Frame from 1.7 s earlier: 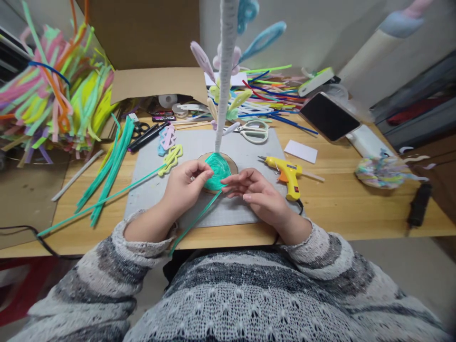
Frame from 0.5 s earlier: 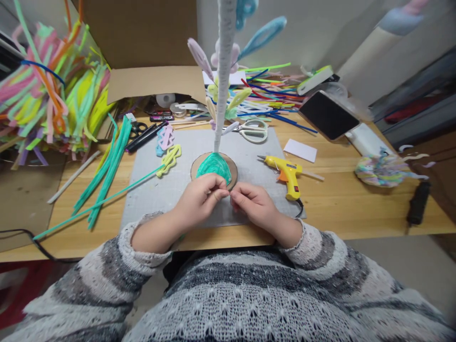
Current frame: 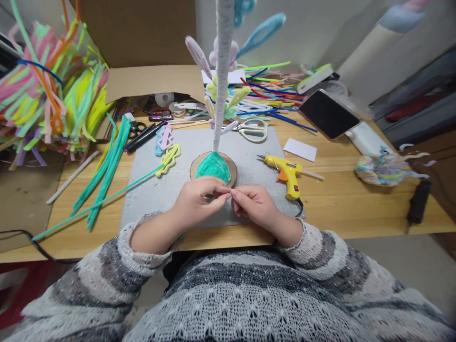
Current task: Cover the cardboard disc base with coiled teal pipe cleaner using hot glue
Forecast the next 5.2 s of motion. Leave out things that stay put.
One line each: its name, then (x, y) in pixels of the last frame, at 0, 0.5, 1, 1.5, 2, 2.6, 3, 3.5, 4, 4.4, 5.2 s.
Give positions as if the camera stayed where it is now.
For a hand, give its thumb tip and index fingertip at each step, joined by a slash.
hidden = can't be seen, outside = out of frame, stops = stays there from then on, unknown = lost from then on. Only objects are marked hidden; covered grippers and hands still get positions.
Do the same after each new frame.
teal pipe cleaner: (208, 198) (211, 198) (211, 198) (208, 200) (201, 213) (204, 210) (205, 211) (204, 213) (203, 209) (203, 208) (206, 215)
left hand: (229, 194)/(230, 197) (223, 196)/(221, 201) (223, 197)/(222, 202) (224, 196)/(224, 201) (210, 180)/(215, 176) (220, 180)/(228, 167) (217, 178)/(228, 169) (210, 177)/(226, 171) (208, 179)/(227, 171) (219, 187)/(220, 173) (218, 194)/(213, 151)
right hand: (231, 191)/(238, 212) (226, 193)/(235, 213) (226, 195)/(236, 216) (238, 192)/(246, 213) (236, 184)/(227, 172) (234, 186)/(223, 168) (235, 186)/(224, 168) (243, 190)/(226, 185) (244, 199)/(233, 206) (243, 191)/(231, 197) (286, 185)/(292, 186)

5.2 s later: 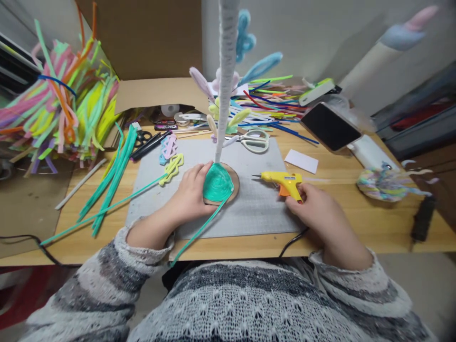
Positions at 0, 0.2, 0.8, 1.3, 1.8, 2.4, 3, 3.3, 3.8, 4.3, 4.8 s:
teal pipe cleaner: (205, 225) (205, 225) (205, 225) (205, 225) (227, 216) (192, 234) stops
yellow hot glue gun: (284, 181) (289, 183) (276, 179) (303, 165) (289, 181) (267, 180) (269, 185) (269, 189) (267, 195) (258, 201) (247, 206)
left hand: (220, 204)/(215, 162) (227, 203)/(213, 164) (219, 206)/(202, 156) (207, 183)/(195, 167) (228, 220)/(223, 224) (220, 186)/(217, 184) (220, 188)/(218, 185) stops
right hand: (287, 197)/(293, 198) (290, 205)/(289, 195) (266, 197)/(265, 185) (284, 179)/(283, 171) (275, 189)/(278, 193) (261, 186)/(263, 196) (262, 191)/(266, 202) (263, 196)/(262, 200) (259, 202)/(258, 205) (251, 209)/(251, 211) (240, 213)/(241, 214)

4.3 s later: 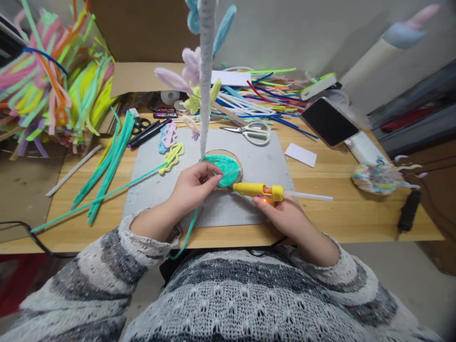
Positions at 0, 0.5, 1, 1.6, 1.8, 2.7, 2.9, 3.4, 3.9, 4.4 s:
teal pipe cleaner: (193, 221) (193, 220) (193, 220) (190, 230) (190, 233) (239, 187) (237, 187) (234, 185) (230, 185) (226, 187)
yellow hot glue gun: (259, 191) (249, 195) (242, 209) (286, 173) (281, 170) stops
left hand: (222, 177)/(221, 176) (222, 178)/(221, 177) (221, 177)/(220, 176) (228, 197)/(234, 190) (229, 200)/(235, 190) (239, 206)/(244, 200) (237, 205)/(240, 204) (229, 205)/(236, 195) (220, 201)/(229, 192) (212, 201)/(221, 195)
right hand: (252, 198)/(251, 201) (242, 202)/(241, 204) (240, 215)/(241, 211) (286, 178)/(279, 178) (281, 174)/(288, 189) (255, 178)/(243, 172) (247, 177)/(239, 173) (241, 174)/(235, 174) (239, 175)/(233, 179) (236, 177)/(234, 182)

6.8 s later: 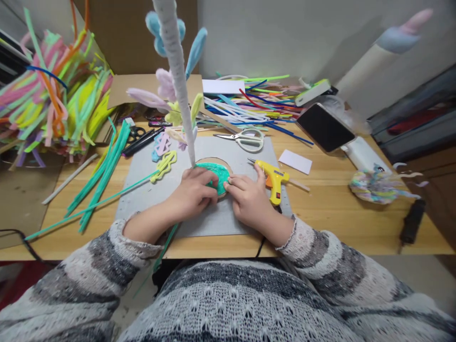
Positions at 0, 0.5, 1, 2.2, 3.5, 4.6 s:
teal pipe cleaner: (171, 237) (171, 233) (175, 239) (175, 237) (172, 237) (169, 247)
left hand: (214, 193)/(217, 200) (215, 193)/(217, 191) (223, 202)/(221, 205) (217, 192)/(225, 193) (219, 192)/(221, 196) (222, 203)/(221, 197)
right hand: (236, 195)/(222, 190) (236, 195)/(222, 190) (235, 195)/(222, 191) (243, 196)/(234, 172) (243, 197)/(239, 186) (230, 203)/(221, 201)

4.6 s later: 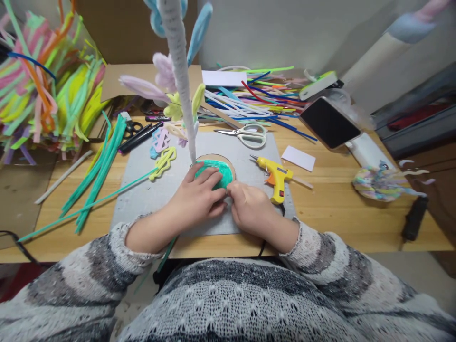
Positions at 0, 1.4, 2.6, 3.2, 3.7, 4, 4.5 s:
teal pipe cleaner: (170, 247) (175, 229) (198, 237) stops
left hand: (224, 201)/(223, 195) (206, 198)/(212, 179) (229, 193)/(220, 188) (231, 194)/(232, 184) (224, 192)/(233, 192) stops
right hand: (233, 201)/(224, 200) (227, 186)/(227, 185) (246, 191)/(236, 165) (242, 194)/(231, 171) (253, 189)/(246, 174) (251, 192)/(244, 178) (247, 201)/(233, 192)

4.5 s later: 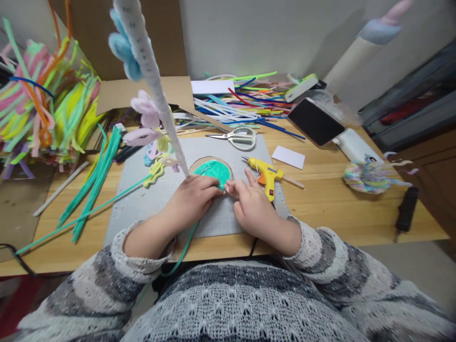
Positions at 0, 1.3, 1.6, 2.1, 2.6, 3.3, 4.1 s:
teal pipe cleaner: (190, 237) (178, 251) (180, 249) (180, 247) (180, 248) stops
yellow hot glue gun: (268, 175) (266, 176) (272, 167) (292, 165) (298, 154) (249, 186) (248, 187)
left hand: (215, 193)/(223, 195) (207, 210)/(218, 207) (205, 210)/(215, 198) (204, 213)/(215, 201) (205, 212)/(214, 197) (209, 216)/(214, 216) (207, 217)/(208, 220)
right hand: (238, 202)/(224, 193) (260, 181)/(275, 195) (266, 182)/(272, 184) (288, 179)/(284, 168) (276, 172)/(277, 167) (241, 196)/(246, 199) (239, 198)/(241, 197)

